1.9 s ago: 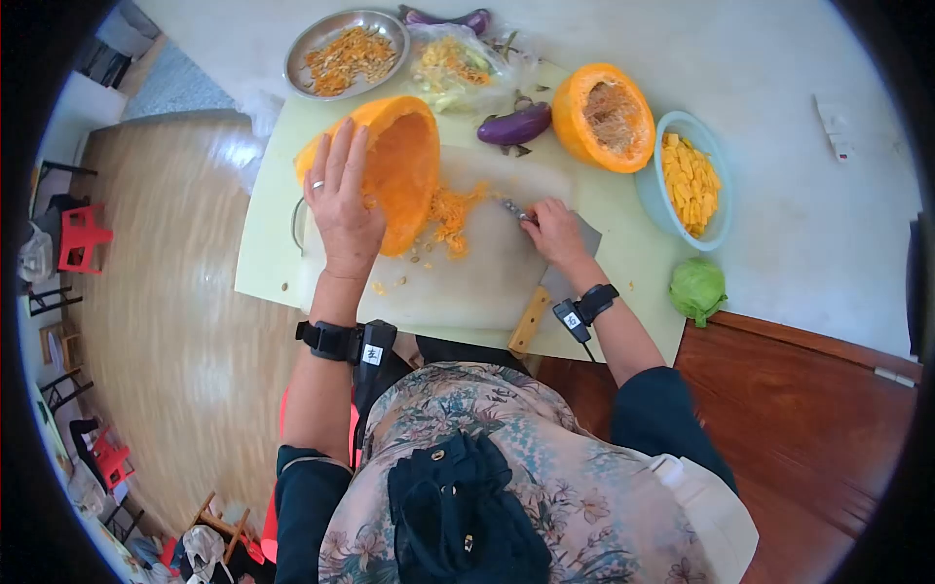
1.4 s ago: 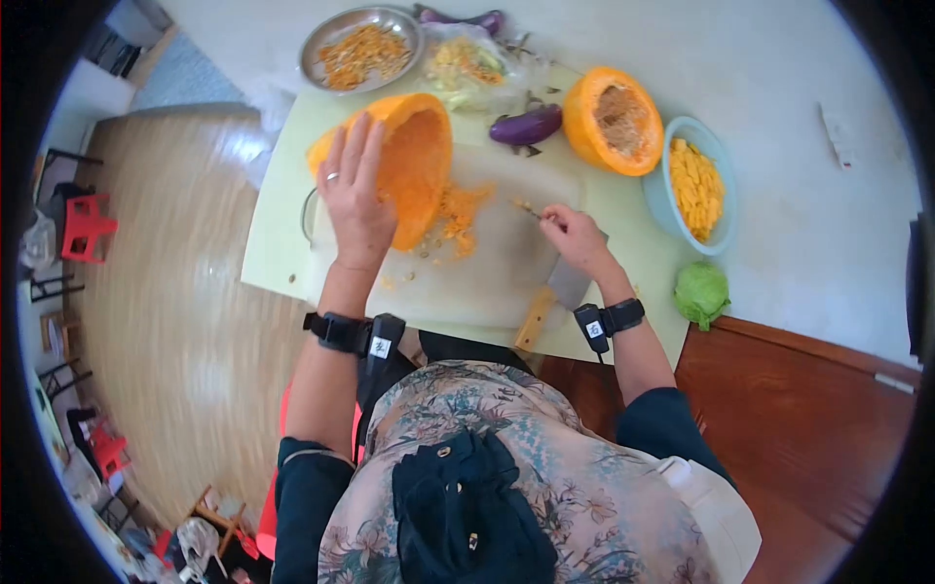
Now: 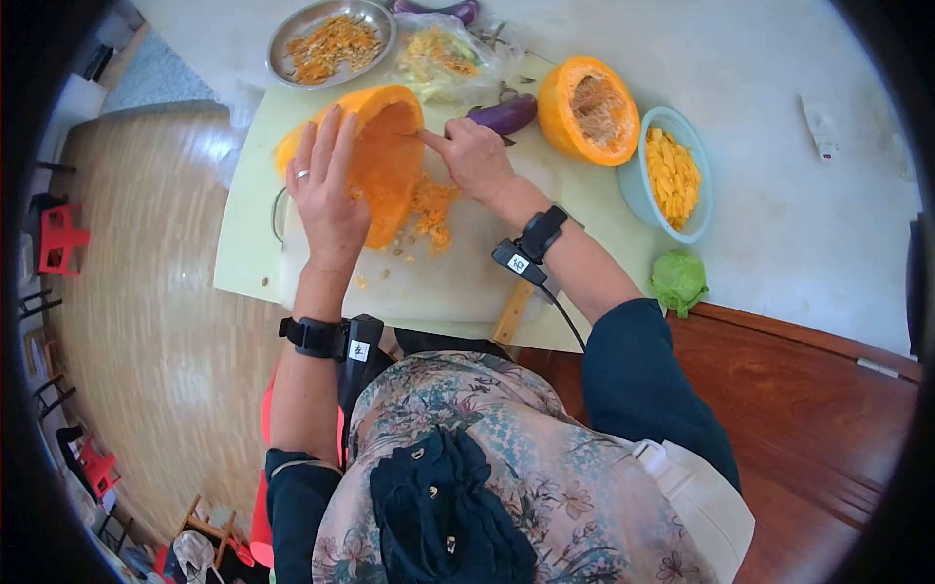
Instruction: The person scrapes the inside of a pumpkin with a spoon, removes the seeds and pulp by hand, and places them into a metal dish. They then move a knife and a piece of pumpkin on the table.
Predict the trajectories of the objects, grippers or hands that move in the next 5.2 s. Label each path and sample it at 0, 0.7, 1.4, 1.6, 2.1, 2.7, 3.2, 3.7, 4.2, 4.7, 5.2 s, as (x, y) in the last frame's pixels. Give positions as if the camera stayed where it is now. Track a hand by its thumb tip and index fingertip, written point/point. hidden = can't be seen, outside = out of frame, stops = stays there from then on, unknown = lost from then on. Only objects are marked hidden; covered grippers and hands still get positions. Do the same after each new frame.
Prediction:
metal spoon: (412, 136) (414, 144) (421, 157) (415, 181) (409, 187) (415, 161) (417, 159) (419, 139) (413, 139) (419, 148) (423, 152)
left hand: (335, 185)/(350, 116) (344, 165)/(360, 96) (349, 156)/(364, 95) unknown
right hand: (448, 147)/(422, 132) (455, 158)/(431, 144) (453, 172)/(431, 156) (442, 194)/(425, 181) (432, 197)/(424, 190) (436, 178)/(421, 166) (438, 177)/(423, 166) (432, 151)/(440, 154) (434, 154)/(438, 155) (431, 157)/(428, 147) (431, 200)/(416, 190)

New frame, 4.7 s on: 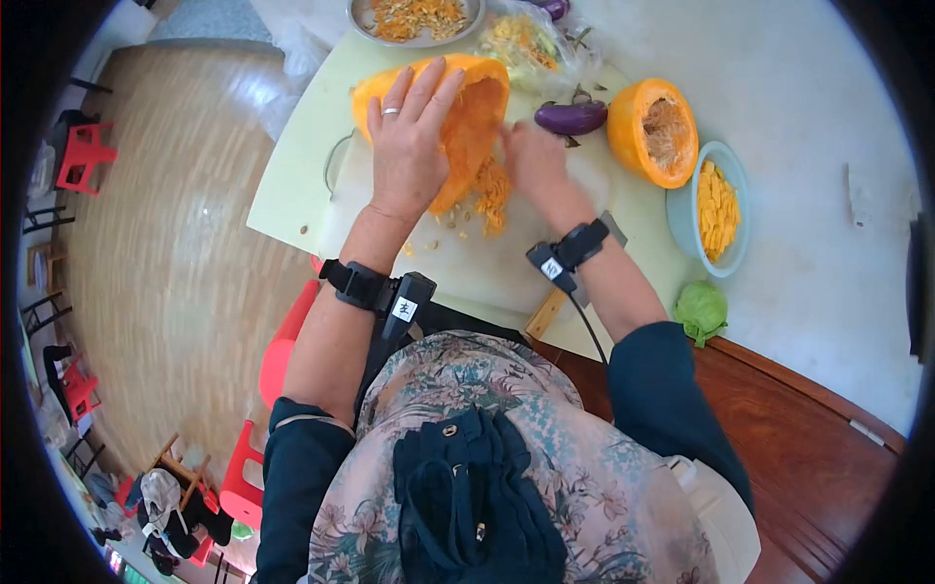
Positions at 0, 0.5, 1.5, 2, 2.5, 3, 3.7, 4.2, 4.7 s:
hollowed peeled pumpkin half: (441, 126) (442, 127) (368, 122) (342, 122) (351, 128) (370, 123) (424, 133) (444, 134) (447, 134)
metal spoon: (498, 128) (505, 133) (524, 145) (535, 194) (533, 219) stops
left hand: (422, 131)/(460, 74) (418, 132)/(454, 75) (313, 153)/(292, 96) (301, 147)/(282, 90) (317, 152)/(298, 93) (374, 153)/(372, 104) (387, 156)/(405, 103) (399, 152)/(416, 100) (395, 151)/(415, 94)
right hand: (507, 140)/(504, 130) (496, 181)/(483, 169) (538, 165)/(530, 143) (546, 205)/(546, 194) (438, 125)/(423, 101) (390, 170)/(392, 140) (429, 179)/(423, 166) (412, 183)/(417, 186) (422, 212)/(421, 217)

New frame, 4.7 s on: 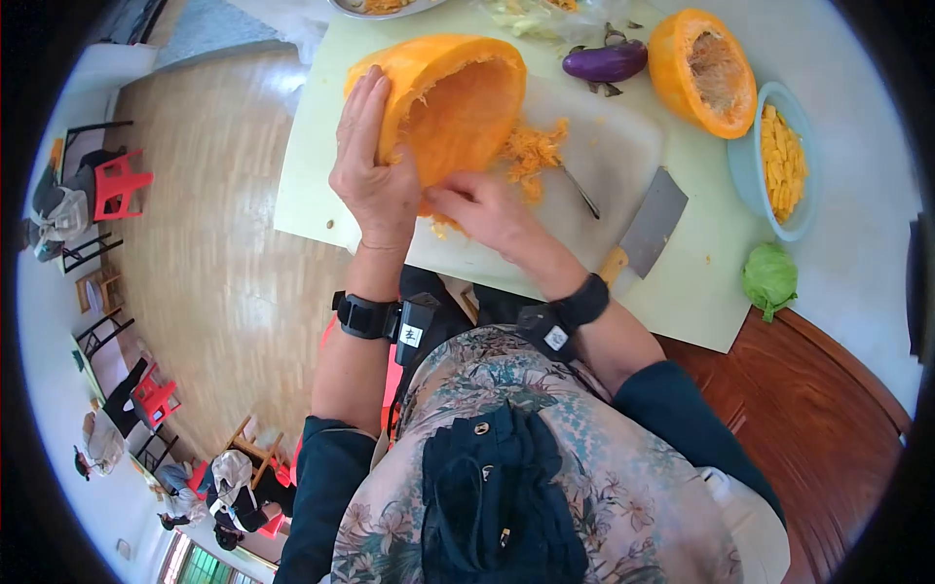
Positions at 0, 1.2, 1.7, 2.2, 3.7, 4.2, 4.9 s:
hollowed peeled pumpkin half: (438, 111) (422, 116) (435, 120) (436, 117) (388, 101) (358, 102) (344, 106)
left hand: (384, 141)/(386, 75) (387, 140)/(383, 83) (386, 134)/(385, 74) (383, 134)/(382, 74) (316, 136)/(289, 86) (289, 149)/(263, 105) (284, 158)/(253, 116)
right hand: (433, 201)/(437, 203) (450, 168)/(443, 162) (439, 215)/(438, 188) (450, 220)/(451, 206) outside/(648, 577) (655, 570)/(669, 559) (618, 442)/(614, 425)

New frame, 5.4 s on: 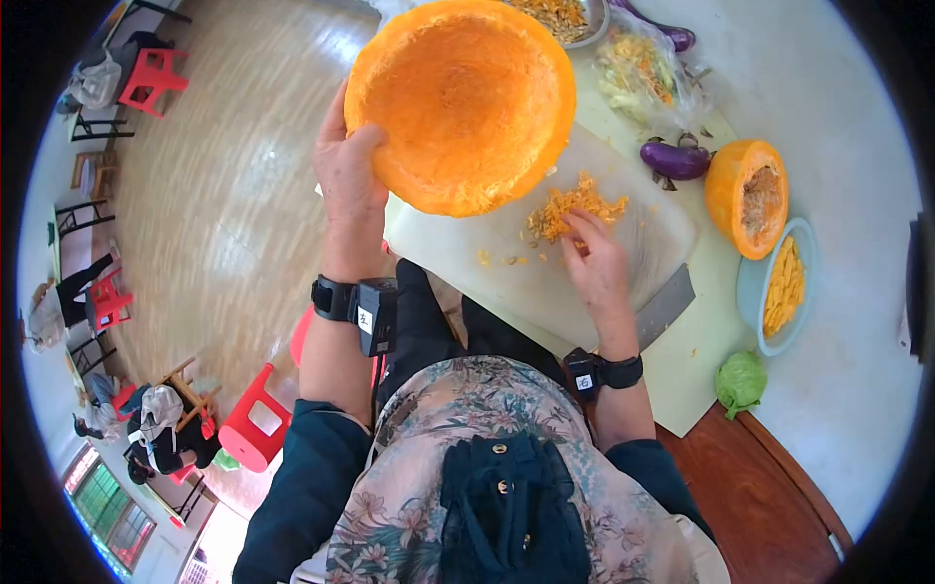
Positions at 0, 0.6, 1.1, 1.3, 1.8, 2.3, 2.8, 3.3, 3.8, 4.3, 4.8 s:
metal spoon: (616, 260) (616, 260) (616, 260) (616, 260) (613, 257) (610, 254) (632, 256) (630, 275) (623, 271) (673, 262) (665, 259)
left hand: (381, 130)/(363, 74) (387, 131)/(368, 72) (375, 128)/(359, 76) (377, 128)/(361, 77) (382, 129)/(368, 75) (387, 126)/(372, 72) (387, 129)/(364, 74) (386, 128)/(378, 74) (395, 122)/(385, 58) (388, 123)/(376, 61) (388, 122)/(375, 60)
right hand: (568, 236)/(571, 221) (554, 175)/(556, 168) (533, 251)/(528, 237) (496, 270)/(492, 256) (588, 245)/(596, 237) (598, 261)/(604, 248) (631, 278)/(632, 247) (629, 301)/(639, 276) (620, 304)/(626, 279) (664, 274)/(677, 257) (568, 213)/(604, 182)

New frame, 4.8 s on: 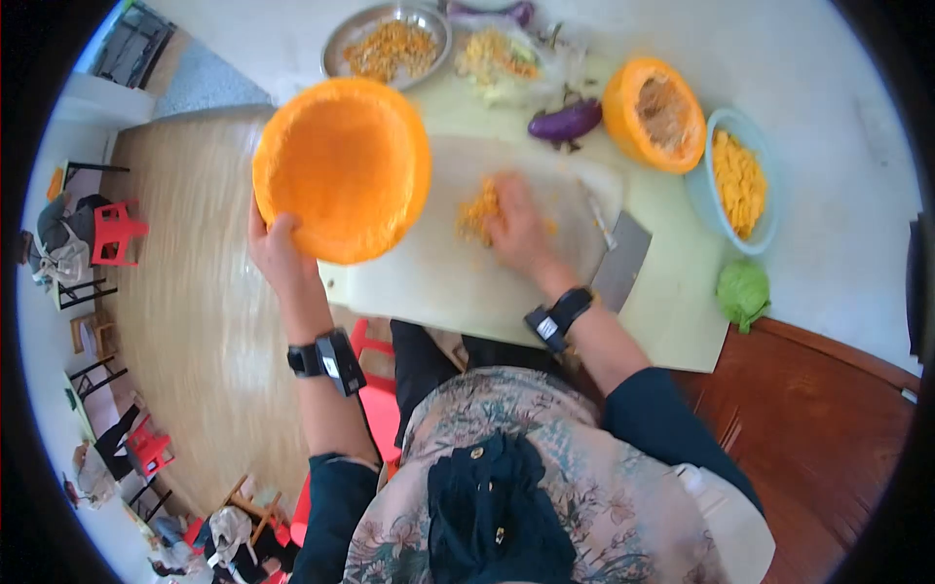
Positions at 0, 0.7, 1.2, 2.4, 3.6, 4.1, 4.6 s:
clump of pumpkin pulp and seeds: (482, 213) (467, 201) (555, 73) (512, 57) stops
right hand: (484, 218)/(503, 177) (456, 218)/(454, 208) (572, 30)/(544, 41) (537, 229)/(533, 206) (522, 141)/(521, 133) (460, 268)/(455, 259) (548, 210)/(542, 194)

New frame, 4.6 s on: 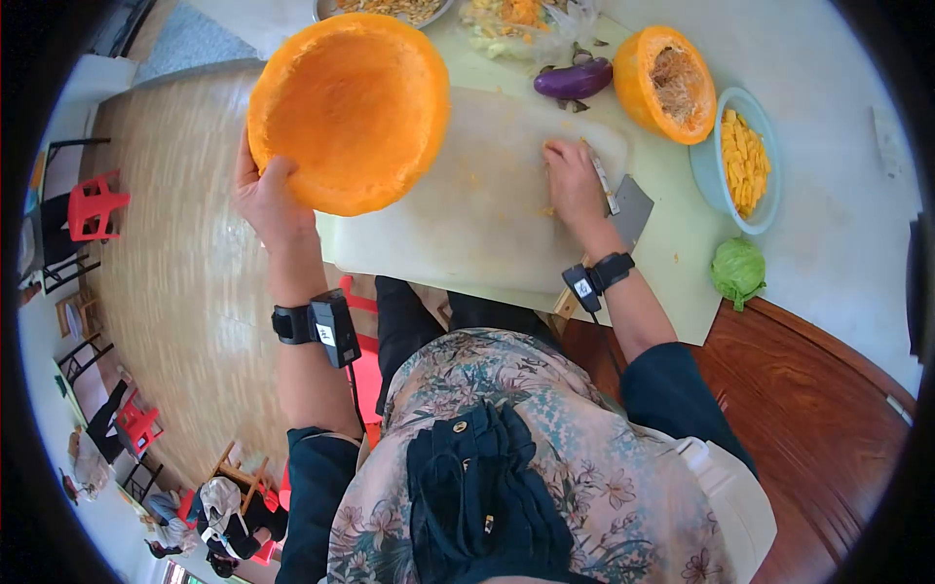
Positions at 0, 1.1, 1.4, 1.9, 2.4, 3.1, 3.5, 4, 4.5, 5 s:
hollowed peeled pumpkin half: (348, 114) (422, 134) (421, 134) (412, 134) (395, 126) (403, 134) (429, 142) (672, 265) (701, 266) (704, 264)
left hand: (288, 157)/(262, 113) (397, 170)/(369, 118) (391, 174)/(362, 123) (351, 186)/(320, 149) (334, 175)/(327, 157) (322, 134)/(354, 133) (324, 119)/(372, 110) (605, 195)/(612, 201) (561, 223)/(550, 214) (646, 102)/(622, 99)
right hand: (553, 168)/(548, 151) (551, 217)/(554, 200) (546, 205)/(545, 201) (554, 29)/(550, 13) (401, 129)/(390, 111) (369, 160)/(372, 139) (420, 228)/(420, 187) (691, 313)/(693, 282) (698, 285)/(703, 274) (698, 316)/(718, 311)

